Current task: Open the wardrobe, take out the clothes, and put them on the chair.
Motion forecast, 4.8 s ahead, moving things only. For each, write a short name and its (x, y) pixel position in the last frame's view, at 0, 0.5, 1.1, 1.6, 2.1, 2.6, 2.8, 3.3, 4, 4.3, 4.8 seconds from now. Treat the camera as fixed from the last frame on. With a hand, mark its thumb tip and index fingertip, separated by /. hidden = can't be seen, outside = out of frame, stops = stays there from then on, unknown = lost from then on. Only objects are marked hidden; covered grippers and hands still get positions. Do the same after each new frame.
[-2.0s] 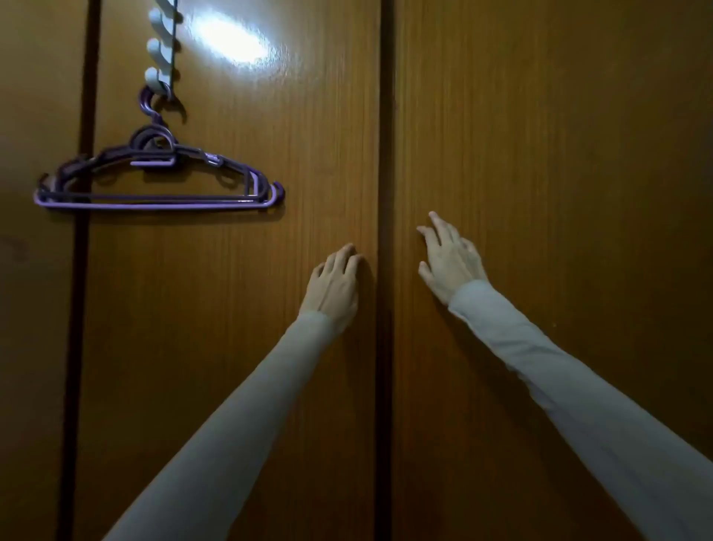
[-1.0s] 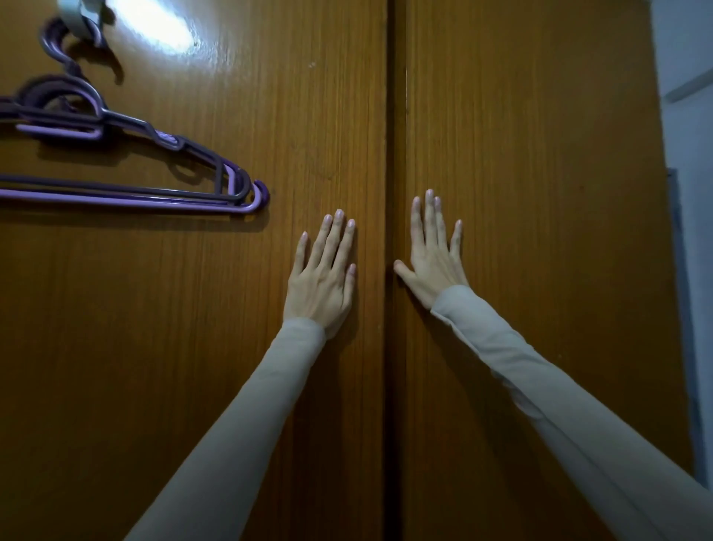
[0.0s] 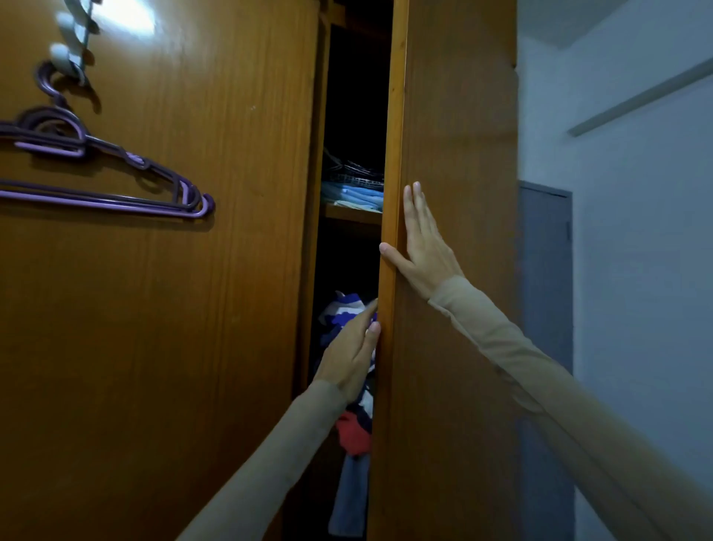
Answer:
wooden wardrobe door: (455, 268) (532, 282) (618, 297) (594, 298) stops
left hand: (383, 319)/(384, 300) (574, 345)/(539, 296) (709, 375)/(707, 325) (533, 395)/(537, 360) (404, 364)/(410, 340) (407, 321)/(405, 309) (415, 312)/(406, 305) (418, 318)/(403, 311) (407, 314)/(395, 312) (431, 334)/(396, 309) (399, 319)/(385, 315)
right hand: (379, 241)/(410, 186) (562, 233)/(588, 173) outside (632, 327)/(609, 287) (478, 345)/(470, 320) (446, 322)/(457, 306) (442, 310)/(458, 295) (441, 320)/(445, 318) (464, 307)/(472, 300) (422, 311)/(457, 295) (434, 310)/(439, 296)

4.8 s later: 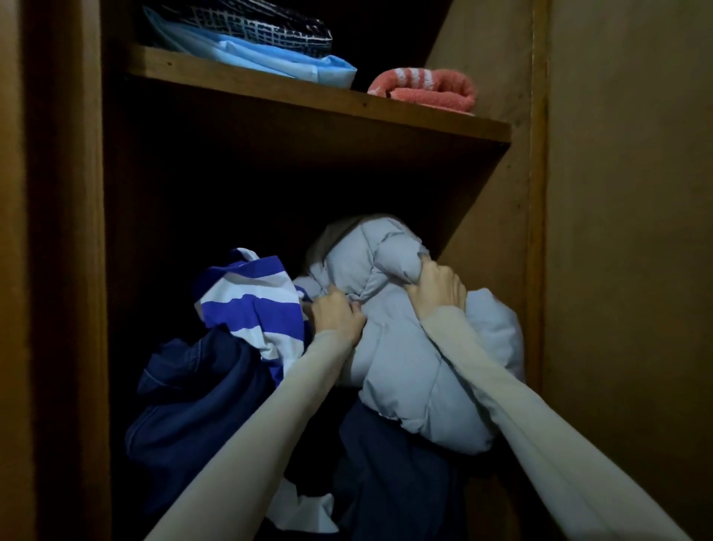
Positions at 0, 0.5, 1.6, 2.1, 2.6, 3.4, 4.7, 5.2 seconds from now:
light gray puffer jacket: (401, 329) (442, 251) (532, 204) hidden hidden hidden hidden hidden
left hand: (352, 295)/(331, 289) (420, 273)/(383, 208) (435, 167)/(433, 127) (495, 177)/(483, 116) unknown
right hand: (411, 277)/(421, 253) (497, 179)/(493, 135) unknown

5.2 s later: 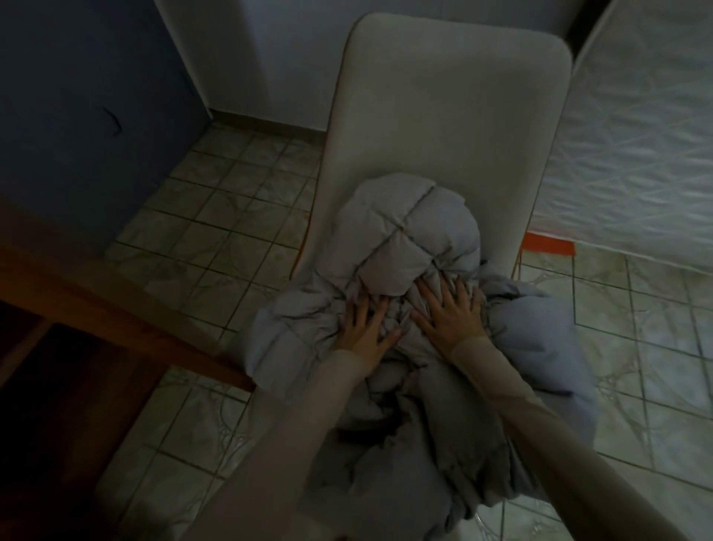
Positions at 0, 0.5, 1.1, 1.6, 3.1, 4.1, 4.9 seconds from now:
light gray puffer jacket: (412, 351) (443, 437) stops
left hand: (397, 326)/(380, 289) (379, 288)/(364, 241) unknown
right hand: (405, 303)/(420, 273) (441, 272)/(444, 238) unknown

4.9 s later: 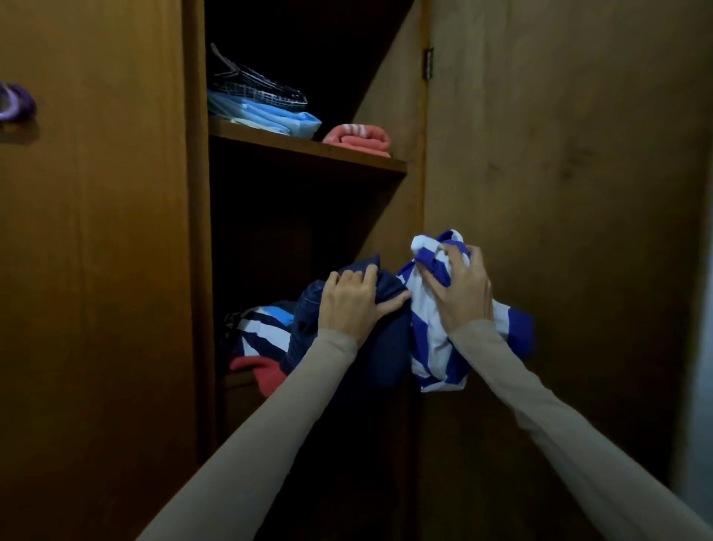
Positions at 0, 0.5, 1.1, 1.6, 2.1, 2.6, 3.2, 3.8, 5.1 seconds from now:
navy blue garment: (356, 329) (469, 466) hidden outside outside outside outside outside hidden
blue and white striped top: (451, 312) (681, 467) hidden outside outside outside outside outside hidden
left hand: (404, 289)/(363, 281) (496, 373)/(440, 364) outside outside outside outside outside outside (296, 326)/(290, 317)
right hand: (421, 265)/(440, 249) (565, 345)/(592, 318) outside outside outside outside outside outside (344, 339)/(350, 322)

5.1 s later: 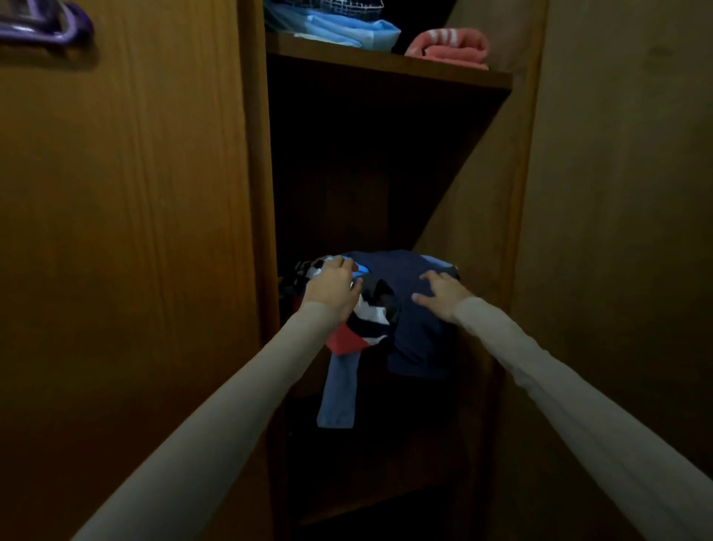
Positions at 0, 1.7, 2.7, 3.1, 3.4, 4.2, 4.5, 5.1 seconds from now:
bundle of mixed clothes with navy trousers: (384, 312) (384, 322) (391, 316) (389, 324) (396, 311) (352, 314) (311, 352) outside
left hand: (359, 273)/(354, 263) (387, 269)/(324, 259) (382, 267)/(331, 252) (381, 264)/(334, 259) (394, 253)/(356, 251) (358, 244)/(320, 222) (312, 262)/(267, 218) outside
right hand: (413, 291)/(420, 274) (404, 268)/(421, 263) (406, 266)/(430, 245) (405, 263)/(425, 257) (417, 256)/(426, 248) (382, 240)/(400, 208) (355, 252)/(385, 213) (115, 325)/(182, 242)

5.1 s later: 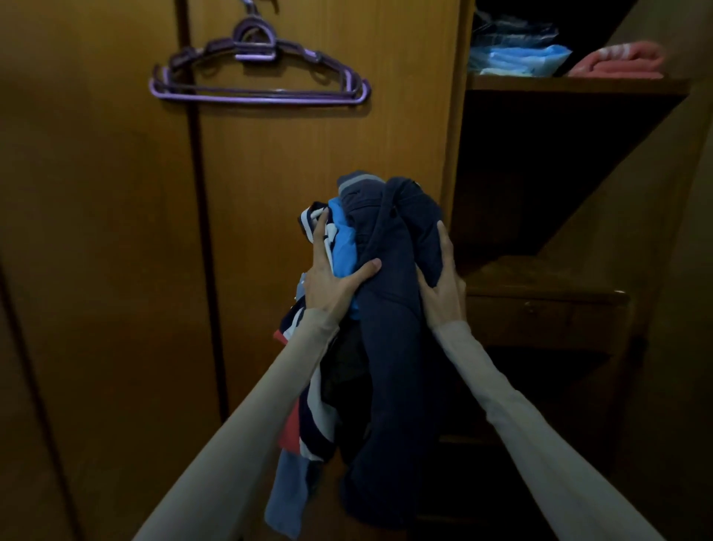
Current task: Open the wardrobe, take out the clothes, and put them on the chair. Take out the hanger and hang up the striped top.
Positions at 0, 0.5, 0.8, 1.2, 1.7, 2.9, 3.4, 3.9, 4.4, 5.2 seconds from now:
wooden wardrobe door: (688, 290) (688, 290) (688, 290) (688, 290) (688, 290) (688, 290) (688, 290) outside outside outside
bundle of mixed clothes with navy trousers: (373, 323) (289, 458) outside outside outside hidden hidden hidden hidden hidden
left hand: (383, 260)/(329, 209) (302, 408)/(266, 377) (293, 503)/(259, 479) outside outside (495, 360)/(493, 317) outside outside outside (606, 303)/(588, 276)
right hand: (411, 256)/(440, 220) (322, 401)/(335, 371) (314, 491)/(319, 458) outside outside (531, 334)/(538, 297) outside outside outside (628, 226)/(640, 160)

